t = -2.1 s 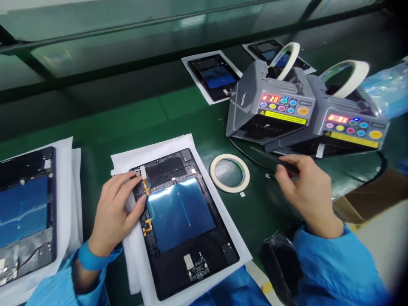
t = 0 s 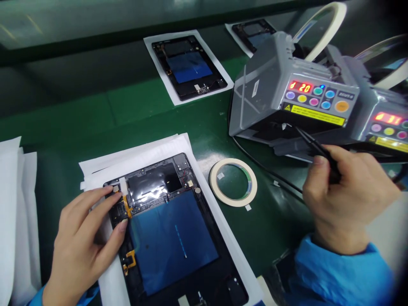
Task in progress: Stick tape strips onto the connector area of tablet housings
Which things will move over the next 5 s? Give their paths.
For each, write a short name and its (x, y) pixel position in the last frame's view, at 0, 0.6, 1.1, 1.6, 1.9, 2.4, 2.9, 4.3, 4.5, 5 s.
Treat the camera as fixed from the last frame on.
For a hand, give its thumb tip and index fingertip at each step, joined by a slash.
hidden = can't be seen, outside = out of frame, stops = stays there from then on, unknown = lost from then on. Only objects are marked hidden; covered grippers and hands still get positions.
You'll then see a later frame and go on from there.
black tweezers: (316, 146) (312, 152) (282, 151) (276, 147) (271, 144) (257, 191) (258, 194) hidden hidden hidden
small white tape strip: hidden hidden hidden hidden hidden (290, 128) (290, 128) (280, 138) (220, 191) (183, 181)
left hand: (120, 217)/(124, 193) (117, 217)/(126, 194) (117, 218)/(124, 195) (118, 219)/(122, 197) (118, 218)/(120, 197) (117, 219)/(122, 196) (119, 219)/(121, 198) (115, 225)/(119, 203) (116, 229)/(120, 205) (183, 211)/(173, 196)
right hand: (313, 161)/(314, 146) (304, 163)/(307, 148) (280, 138)/(291, 128) (283, 133)/(286, 129) (287, 132)/(282, 131) (269, 187)/(259, 177) (272, 192)/(263, 186) (280, 153)/(282, 150) (231, 192)/(229, 189) (196, 183)/(186, 181)

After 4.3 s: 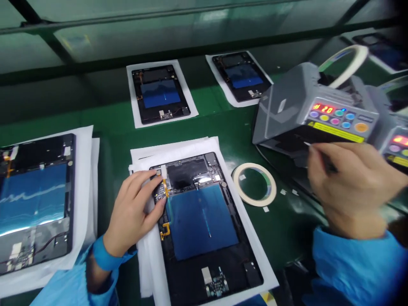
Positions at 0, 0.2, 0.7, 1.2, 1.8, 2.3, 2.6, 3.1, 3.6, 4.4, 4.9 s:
small white tape strip: (307, 144) (251, 180) (218, 170) (236, 187) (239, 185) (234, 185) (232, 188) (232, 190) (232, 192) (227, 193) (221, 194)
left hand: (159, 197)/(166, 180) (161, 199)/(167, 181) (218, 192)/(208, 181) (214, 182)/(214, 189) (226, 178)/(221, 182) (227, 180)/(224, 183) (227, 180)/(222, 185) (227, 180)/(222, 185) (224, 180)/(219, 186) (217, 178)/(213, 184) (215, 181)/(212, 185)
right hand: (306, 158)/(308, 155) (260, 183)/(258, 181) (227, 174)/(220, 170) (238, 186)/(233, 182) (241, 183)/(237, 178) (235, 184)/(226, 173) (232, 185)/(222, 172) (230, 188)/(223, 173) (231, 189)/(224, 175) (229, 190)/(220, 179) (226, 190)/(219, 181)

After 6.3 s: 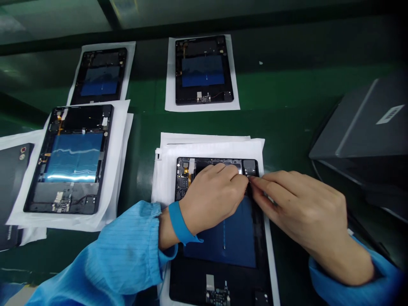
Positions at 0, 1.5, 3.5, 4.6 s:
tablet housing on white sheet: (219, 235) (83, 197) (89, 157) (89, 157)
tablet housing on white sheet: (101, 76) (101, 76) (219, 209) (229, 229)
tablet housing on white sheet: (203, 71) (203, 71) (215, 63) (219, 131)
small white tape strip: (250, 178) hidden hidden (103, 122)
small white tape strip: hidden hidden outside (312, 227)
left hand: (246, 185)/(237, 190) outside/(4, 156) (177, 96)/(175, 99) (202, 211)/(201, 198)
right hand: (255, 185)/(255, 184) (222, 179)/(238, 133) (239, 281)/(235, 287) (318, 237)/(319, 228)

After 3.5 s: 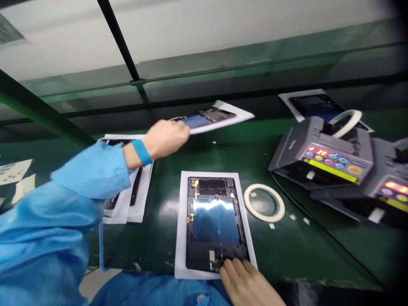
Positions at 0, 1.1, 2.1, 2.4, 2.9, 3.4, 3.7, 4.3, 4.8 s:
tablet housing on white sheet: (215, 223) (220, 232) stops
tablet housing on white sheet: (203, 119) (209, 156) stops
small white tape strip: (376, 215) (269, 214) (198, 189) (197, 187) (201, 185) stops
small white tape strip: (310, 175) (310, 175) (310, 175) (310, 175) (310, 175) (280, 184) (239, 196) (249, 203) (248, 204)
left hand: (178, 136)/(178, 137) (197, 210)/(196, 202) (200, 215)/(200, 196) (199, 210)/(198, 191) (197, 203)/(200, 188) (203, 204)/(204, 192) (235, 202)/(225, 202) (231, 199)/(231, 204) (236, 201)/(234, 202)
right hand: (229, 276)/(226, 284) (279, 225)/(277, 217) (205, 195)/(201, 190) (202, 194)/(200, 191) (313, 188)/(323, 175) (275, 198)/(272, 191) (243, 199)/(239, 193) (253, 207)/(251, 200) (251, 206)/(250, 202)

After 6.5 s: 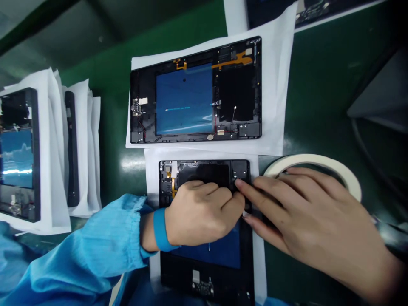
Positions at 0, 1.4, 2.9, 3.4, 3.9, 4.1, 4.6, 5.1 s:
tablet housing on white sheet: (193, 96) (193, 96) (187, 106) (195, 165) (208, 259) (209, 233) (210, 240) (210, 240)
small white tape strip: (245, 213) (238, 188) hidden hidden hidden hidden hidden hidden
left hand: (236, 200)/(237, 198) (228, 195)/(223, 200) (185, 157)/(186, 144) outside outside outside/(173, 282) (161, 268)/(170, 248) (184, 216)/(186, 184)
right hand: (247, 210)/(238, 183) (246, 195)/(245, 190) (242, 90)/(263, 101) unknown

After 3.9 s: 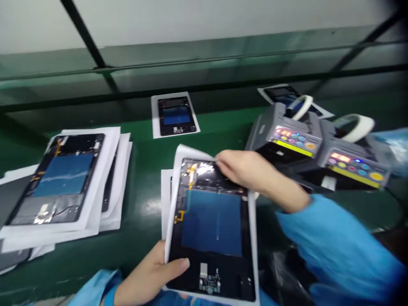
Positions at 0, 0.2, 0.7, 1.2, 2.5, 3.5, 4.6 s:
small white tape strip: (329, 183) (329, 183) (337, 181) (236, 199) (190, 178) stops
small white tape strip: (284, 152) (284, 152) (284, 152) (284, 152) (284, 152) (281, 153) (232, 197)
left hand: (191, 257)/(196, 263) (183, 272)/(187, 273) (187, 229)/(188, 225) (192, 210)/(192, 188) (192, 199)/(190, 179) (190, 196)/(191, 179) (225, 191)/(222, 196)
right hand: (219, 161)/(223, 162) (232, 169)/(229, 162) (330, 191)/(341, 177) (242, 201)/(238, 196) (210, 189)/(206, 181) (282, 161)/(281, 151) (234, 199)/(229, 189)

